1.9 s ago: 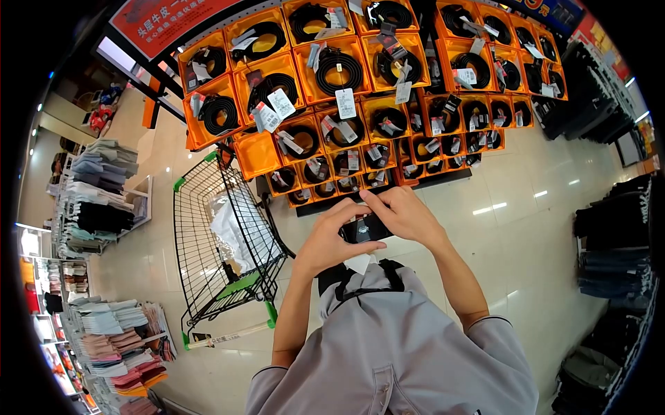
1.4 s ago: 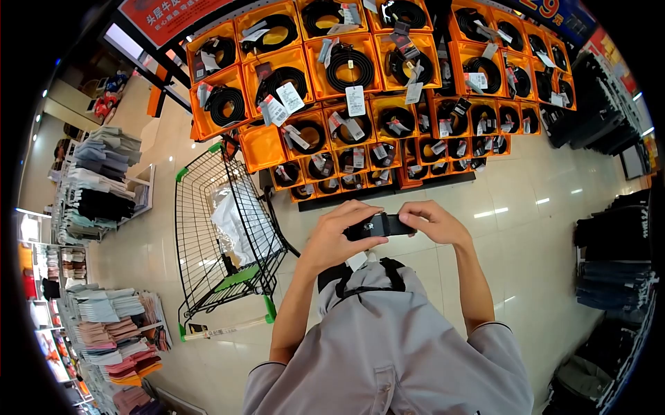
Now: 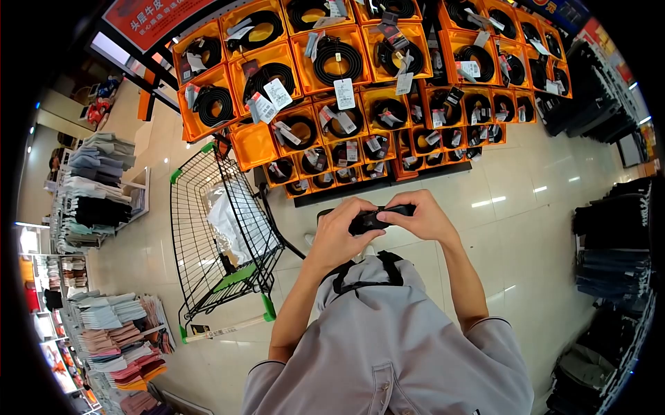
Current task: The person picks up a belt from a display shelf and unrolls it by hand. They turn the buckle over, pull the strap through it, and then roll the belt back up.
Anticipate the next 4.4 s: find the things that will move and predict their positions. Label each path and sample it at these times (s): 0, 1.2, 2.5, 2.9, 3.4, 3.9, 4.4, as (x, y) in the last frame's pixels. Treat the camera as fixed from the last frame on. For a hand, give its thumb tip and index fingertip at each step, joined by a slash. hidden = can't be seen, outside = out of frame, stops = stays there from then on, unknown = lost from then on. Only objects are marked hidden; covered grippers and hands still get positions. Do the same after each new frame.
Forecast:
black leather belt: (376, 219) (388, 227) (385, 222) (391, 235) (382, 214) (383, 202) (399, 276)
left hand: (383, 233)/(373, 209) (376, 244)/(371, 217) (371, 241)/(366, 214) (371, 238)/(365, 212) (366, 235)/(360, 212) (349, 229)/(346, 202) (329, 218)/(339, 194)
right hand: (382, 217)/(385, 214) (404, 214)/(401, 216) (395, 206)/(396, 214) (375, 208)/(380, 209) (383, 196)/(387, 201) (395, 190)/(394, 194) (335, 187)/(338, 177)

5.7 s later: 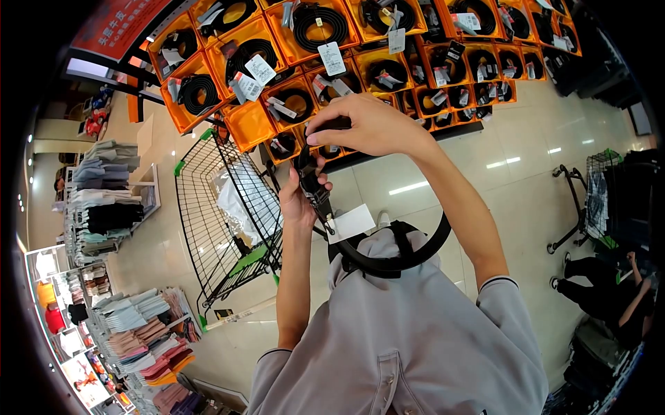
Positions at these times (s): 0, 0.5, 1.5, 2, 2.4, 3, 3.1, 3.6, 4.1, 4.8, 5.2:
black leather belt: (395, 264) (388, 269) (338, 181) (352, 199) (363, 212) (365, 209) (365, 208) (365, 209) (363, 208) (363, 205) (384, 201)
left hand: (283, 171)/(309, 152) (290, 175)/(315, 160) (323, 206)/(318, 179) (344, 221)/(334, 191) (356, 231)/(350, 208) (360, 225)/(357, 204) (363, 224)/(358, 204) (368, 223)/(361, 203) (369, 221)/(362, 199) (373, 218)/(364, 196) (354, 221)/(350, 197)
right hand: (318, 143)/(316, 131) (314, 149)/(315, 136) (337, 201)/(327, 175) (364, 212)/(352, 189) (371, 222)/(362, 204) (374, 220)/(367, 202) (375, 218)/(368, 200) (373, 211)/(369, 206) (368, 210)/(368, 208) (372, 206)/(371, 204) (418, 190)/(417, 190)

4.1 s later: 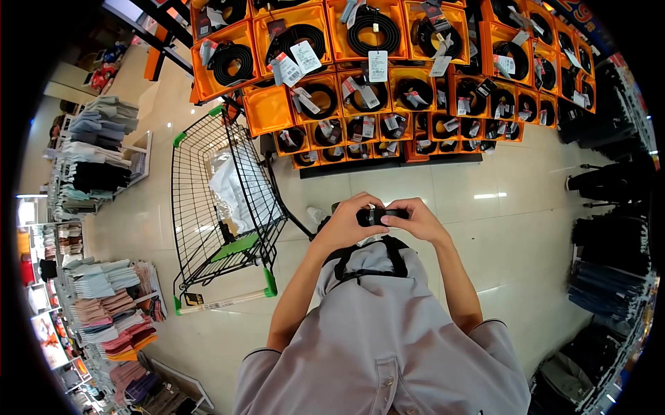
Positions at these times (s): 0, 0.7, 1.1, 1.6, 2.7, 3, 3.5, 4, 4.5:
black leather belt: (380, 217) (382, 214) (402, 214) (418, 213) (368, 222) (374, 226) (470, 227) (492, 257) (465, 248)
left hand: (385, 230)/(381, 207) (391, 228)/(386, 205) (374, 228)/(373, 204) (379, 230)/(379, 203) (205, 172)/(230, 146) (189, 186)/(208, 159) (281, 183)/(294, 183) (293, 198)/(295, 204) (317, 213)/(324, 215)
right hand: (384, 219)/(383, 218) (390, 216)/(388, 214) (434, 208)/(432, 208) (460, 207)/(458, 206) (487, 255)/(485, 251) (514, 257)/(511, 256) (605, 211)/(592, 206) (622, 256)/(605, 256) (610, 242)/(588, 239)

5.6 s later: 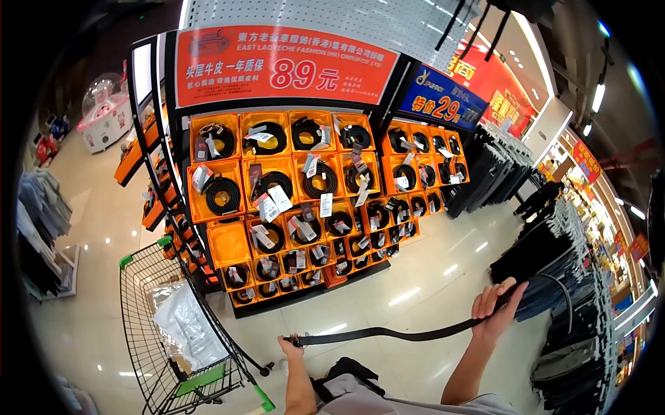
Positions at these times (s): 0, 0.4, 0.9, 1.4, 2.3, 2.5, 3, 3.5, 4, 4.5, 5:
black leather belt: (426, 335) (428, 362) (504, 351) (483, 367) (454, 264) (425, 244) (404, 234) (377, 240) (397, 241) (385, 239) (400, 248)
left hand: (280, 334)/(289, 335) (296, 339)/(300, 346) (400, 349)/(406, 339) (516, 396)/(520, 358) (478, 287)/(449, 217) (442, 268)/(413, 198) (393, 250)/(391, 209) (366, 253)/(374, 224) (396, 249)/(394, 222) (385, 251)/(386, 217) (395, 257)/(405, 231)
right hand: (526, 283)/(501, 291) (537, 313)/(512, 330) (493, 357)/(469, 373) (470, 364)/(464, 357) (440, 258)/(426, 276) (417, 247)/(402, 271) (423, 248)/(376, 244) (380, 253)/(356, 249) (397, 259)/(374, 254) (408, 234)/(361, 246) (394, 264)/(397, 238)

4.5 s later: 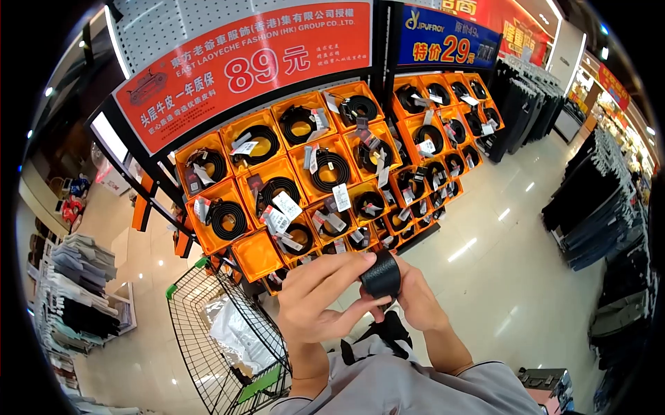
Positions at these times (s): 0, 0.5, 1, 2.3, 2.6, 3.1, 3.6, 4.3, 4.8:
black leather belt: (380, 276) (406, 281) (384, 291) (390, 257) (388, 252) (388, 253) (375, 254) (372, 256) (377, 252)
left hand: (383, 292)/(370, 256) (399, 295)/(403, 268) (378, 304)/(379, 273) (392, 262)/(391, 262) (389, 259)/(388, 252) (392, 267)/(379, 241) (373, 256)/(368, 237) (381, 265)/(359, 238) (382, 265)/(372, 233)
right hand: (410, 269)/(359, 277) (402, 300)/(403, 263) (391, 307)/(385, 269) (396, 263)/(399, 266) (398, 263)/(397, 262) (398, 266)/(399, 233) (382, 272)/(384, 242) (389, 248)/(379, 245) (395, 245)/(370, 234)

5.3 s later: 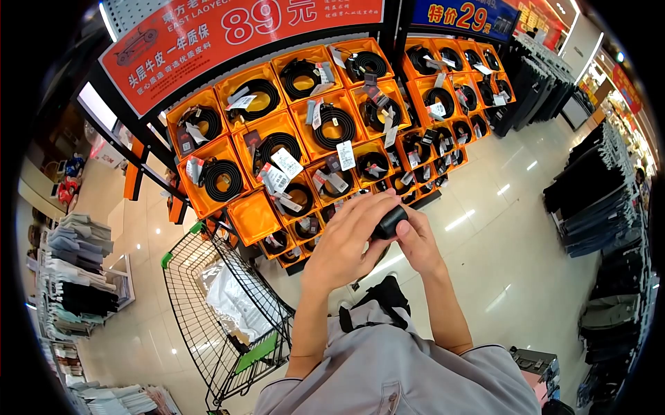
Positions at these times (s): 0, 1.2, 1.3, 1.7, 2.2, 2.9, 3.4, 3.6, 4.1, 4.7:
black leather belt: (391, 222) (394, 203) (387, 204) (362, 215) (365, 215) (365, 218) (364, 221) (365, 221) (374, 228) (365, 217)
left hand: (387, 236)/(393, 199) (368, 221)/(356, 189) (376, 223)/(361, 192) (379, 221)/(364, 193) (377, 217)/(363, 194) (376, 218)/(360, 198) (369, 231)/(356, 203) (370, 231)/(357, 205) (378, 242)/(369, 210) (365, 226)/(354, 199)
right hand: (398, 225)/(373, 211) (381, 215)/(393, 186) (375, 218)/(391, 186) (367, 231)/(371, 196) (367, 234)/(377, 194) (368, 237)/(378, 204) (372, 238)/(371, 215) (371, 237)/(373, 212) (387, 245)/(384, 211) (374, 236)/(376, 203)

